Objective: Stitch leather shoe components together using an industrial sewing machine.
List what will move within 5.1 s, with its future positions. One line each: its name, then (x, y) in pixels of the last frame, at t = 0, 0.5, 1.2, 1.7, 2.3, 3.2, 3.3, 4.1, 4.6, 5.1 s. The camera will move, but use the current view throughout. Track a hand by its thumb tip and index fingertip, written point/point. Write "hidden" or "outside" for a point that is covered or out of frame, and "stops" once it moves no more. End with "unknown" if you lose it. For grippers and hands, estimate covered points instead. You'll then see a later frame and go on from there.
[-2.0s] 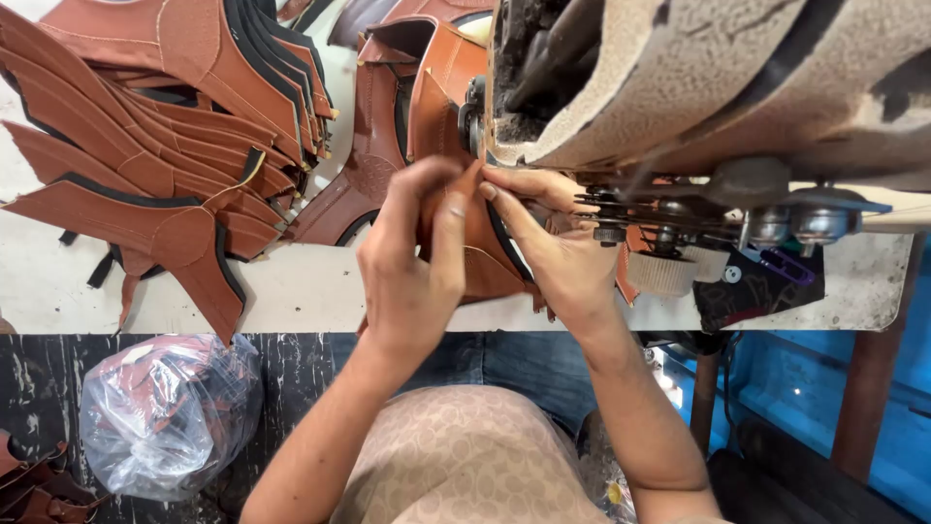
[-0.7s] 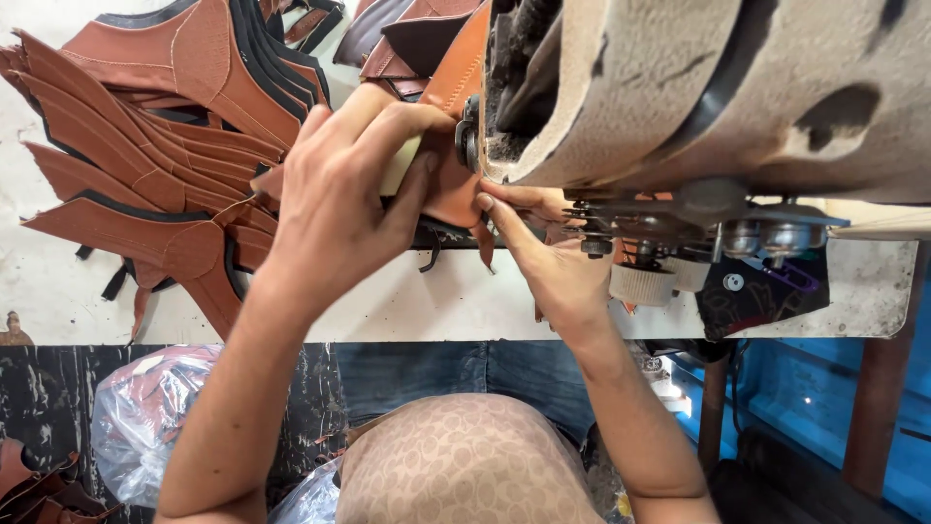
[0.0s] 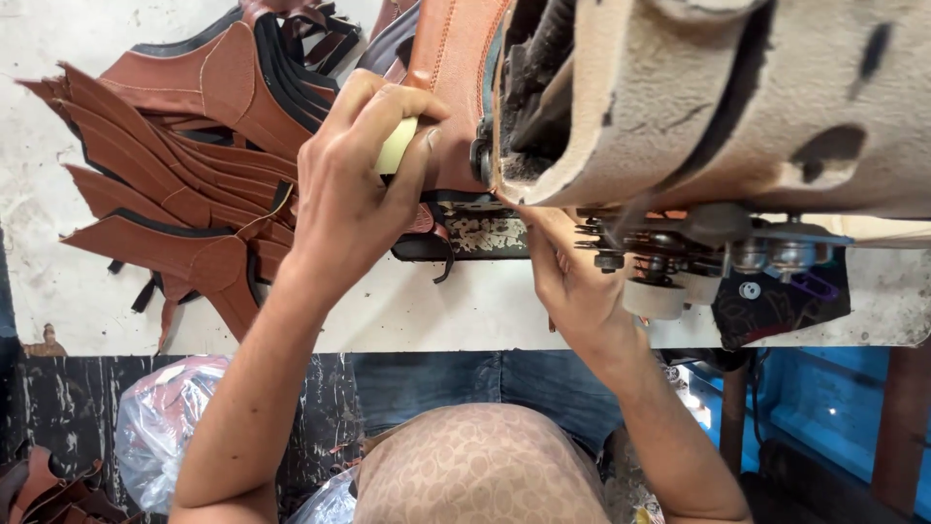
brown leather shoe upper: (451, 138) (412, 185) (429, 168) (450, 132) (464, 104) (447, 109) stops
brown leather shoe upper: hidden hidden hidden hidden (644, 315) (475, 259) (479, 262) (458, 210) (467, 151) (425, 155)
left hand: (424, 135)/(432, 110) (426, 218)/(429, 202) (443, 211)/(434, 170) (449, 248)/(409, 179) (444, 186)/(420, 110) (451, 217)/(446, 168) (472, 229)/(453, 203) (430, 201)/(436, 179) (451, 136)/(440, 127) (406, 180)/(405, 168)
right hand: (529, 225)/(517, 202) (538, 224)/(541, 206) (504, 219)/(492, 203) (537, 210)/(543, 182) (592, 261)/(624, 217) (501, 220)/(494, 197) (502, 219)/(492, 201) (507, 222)/(499, 207) (504, 237)/(502, 211) (546, 228)/(530, 201)

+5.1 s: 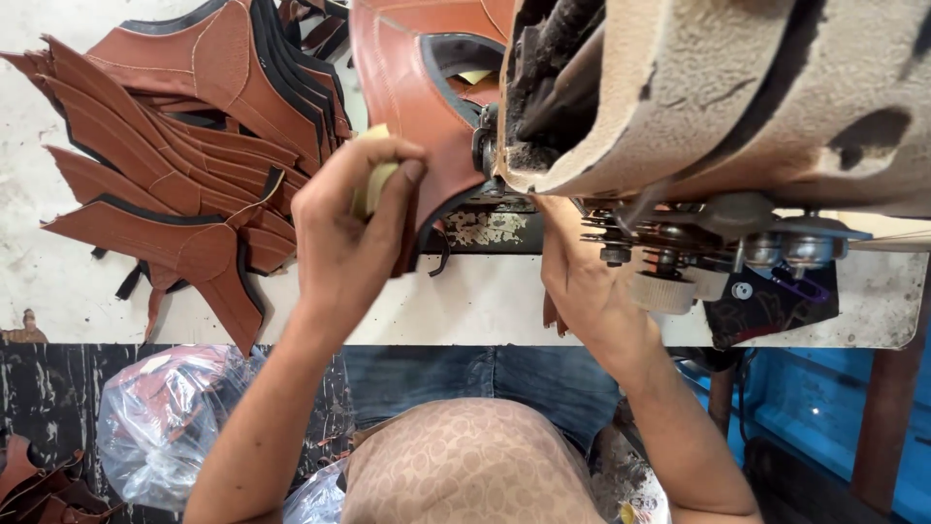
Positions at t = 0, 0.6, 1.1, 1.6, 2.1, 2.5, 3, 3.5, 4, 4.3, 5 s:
brown leather shoe upper: (436, 138) (440, 190) (453, 139) (469, 110) (451, 114) (451, 114) (451, 114) (451, 114) (451, 114) (451, 114) (470, 109)
brown leather shoe upper: (385, 169) (385, 169) (385, 169) (385, 169) (385, 169) (359, 202) (422, 300) (436, 345) (474, 325) (469, 274) (531, 261)
left hand: (415, 164)/(414, 152) (473, 250)/(460, 205) (479, 269)/(417, 202) (467, 219)/(429, 143) (359, 164)/(366, 123) (408, 225)/(348, 184) (437, 321)/(428, 297) (389, 194)/(417, 165) (413, 210)/(434, 193) (407, 207)/(416, 168) (448, 183)/(458, 150)
right hand: (554, 219)/(540, 190) (511, 218)/(507, 189) (509, 220)/(504, 194) (515, 214)/(512, 190) (565, 198)/(576, 184) (535, 111)/(526, 96) (457, 260)/(462, 230) (452, 273)/(452, 237) (477, 262)/(479, 236) (560, 253)/(579, 227) (582, 271)/(612, 245)

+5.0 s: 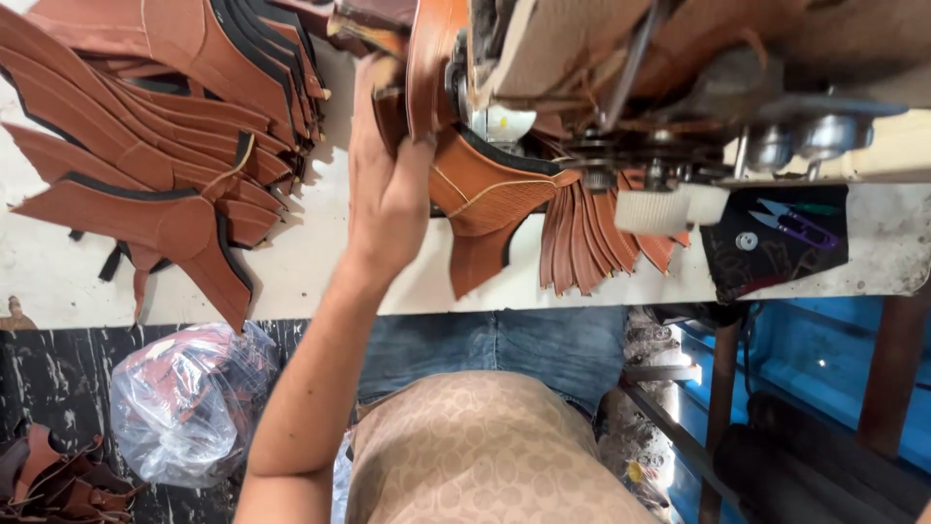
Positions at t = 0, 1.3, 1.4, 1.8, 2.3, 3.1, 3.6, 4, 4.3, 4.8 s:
brown leather shoe upper: (487, 192) (459, 217) (446, 241) (463, 240) (459, 239) (461, 212) (460, 242) (429, 226) (430, 224) (443, 213)
left hand: (418, 138)/(426, 101) outside/(390, 13) unknown
right hand: (570, 226)/(600, 196) (492, 184)/(481, 192) (483, 215)/(486, 229) (534, 219)/(528, 212) (704, 201)/(689, 186) (661, 238)/(653, 226) (602, 220)/(599, 200) (482, 177)/(476, 153) (485, 177)/(478, 155) (492, 177)/(484, 155)

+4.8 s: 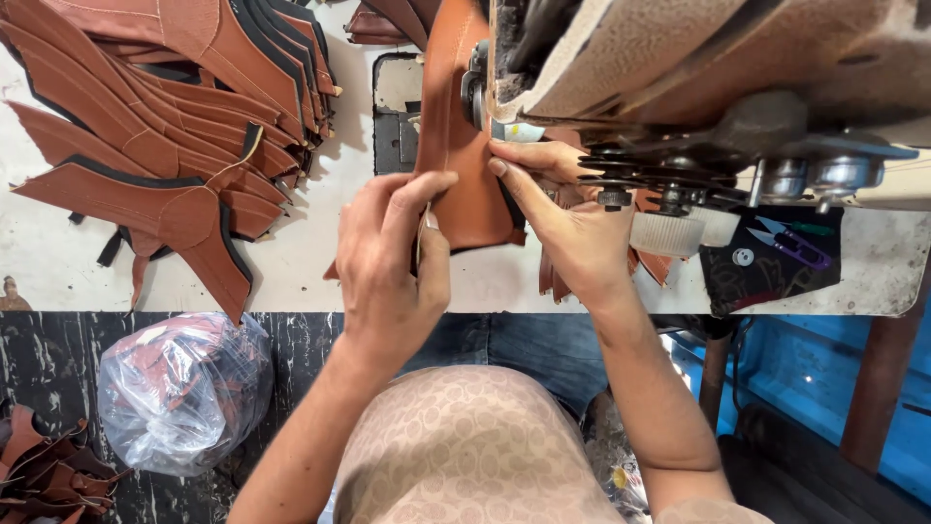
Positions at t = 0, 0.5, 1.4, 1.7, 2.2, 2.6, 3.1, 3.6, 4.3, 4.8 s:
brown leather shoe upper: (468, 192) (461, 161) (441, 57) (426, 97) (407, 131) (433, 136) (446, 73) (457, 57) (442, 47) (442, 47)
brown leather shoe upper: hidden hidden hidden hidden hidden hidden hidden hidden (489, 251) (479, 224)
left hand: (420, 224)/(438, 173) (421, 150)/(431, 110) (409, 65)/(421, 36) (412, 134)/(409, 116) (415, 173)/(401, 162) (464, 212)/(437, 166) (448, 193)/(382, 113) (439, 157)/(409, 80) (452, 216)/(427, 157) (446, 162)/(441, 118)
right hand: (506, 167)/(499, 144) (506, 166)/(498, 139) (543, 167)/(537, 143) (584, 164)/(582, 128) (547, 157)/(530, 130) (509, 167)/(503, 143) (502, 167)/(496, 141) (638, 164)/(632, 155) (520, 189)/(522, 156) (500, 170)/(494, 144)

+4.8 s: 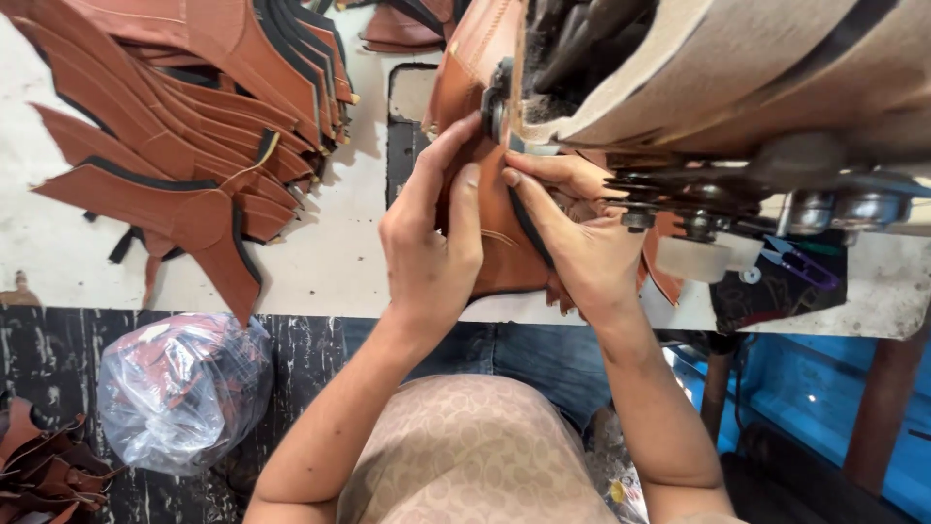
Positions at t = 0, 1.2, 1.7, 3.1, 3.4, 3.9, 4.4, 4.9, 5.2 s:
brown leather shoe upper: (498, 233) (505, 130) (509, 69) (449, 107) (476, 76) (508, 40) (491, 34) stops
brown leather shoe upper: hidden hidden hidden hidden hidden hidden (624, 289) (500, 250) (503, 243)
left hand: (469, 170)/(466, 127) (458, 117)/(475, 76) (474, 63)/(474, 32) (493, 213)/(434, 135) (494, 235)/(426, 157) (467, 180)/(434, 86) (455, 203)/(443, 146) (465, 205)/(460, 141) (467, 180)/(467, 120)
right hand: (520, 180)/(516, 154) (530, 174)/(523, 151) (525, 196)/(521, 165) (527, 184)/(523, 159) (531, 184)/(525, 159) (585, 176)/(585, 172) (616, 249)/(635, 213) (522, 189)/(524, 156) (522, 180)/(519, 150)

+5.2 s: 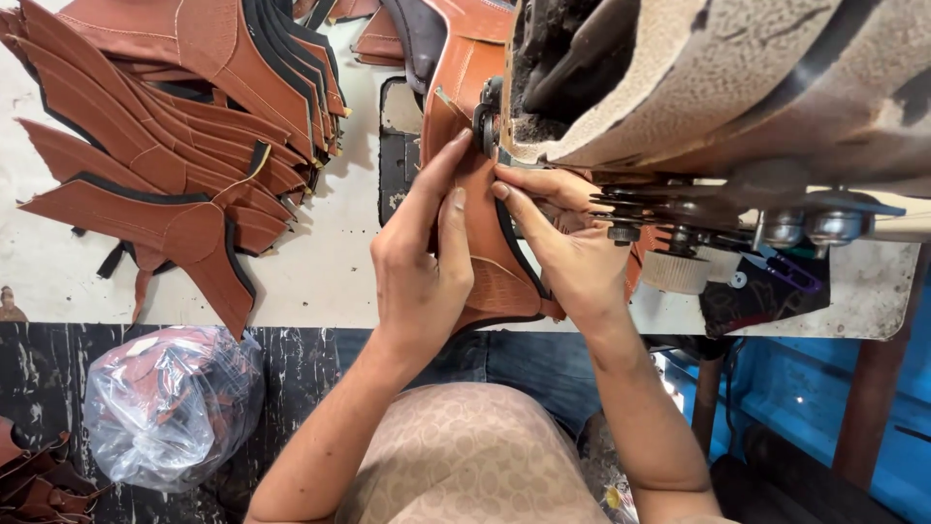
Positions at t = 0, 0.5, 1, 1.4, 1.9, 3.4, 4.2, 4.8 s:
brown leather shoe upper: (492, 255) (479, 223) (472, 199) (477, 161) (470, 118) (441, 108) (459, 85) (464, 75)
left hand: (456, 196)/(454, 140) (452, 265)/(453, 246) (436, 190)/(442, 163) (451, 132)/(465, 106) (463, 98)/(461, 76) (473, 218)/(420, 148) (442, 168)/(425, 90) (551, 290)/(537, 230)
right hand: (509, 194)/(505, 166) (507, 193)/(499, 176) (512, 192)/(506, 174) (514, 198)/(513, 175) (522, 204)/(513, 174) (514, 198)/(506, 176) (717, 200)/(685, 198) (561, 286)/(636, 258)

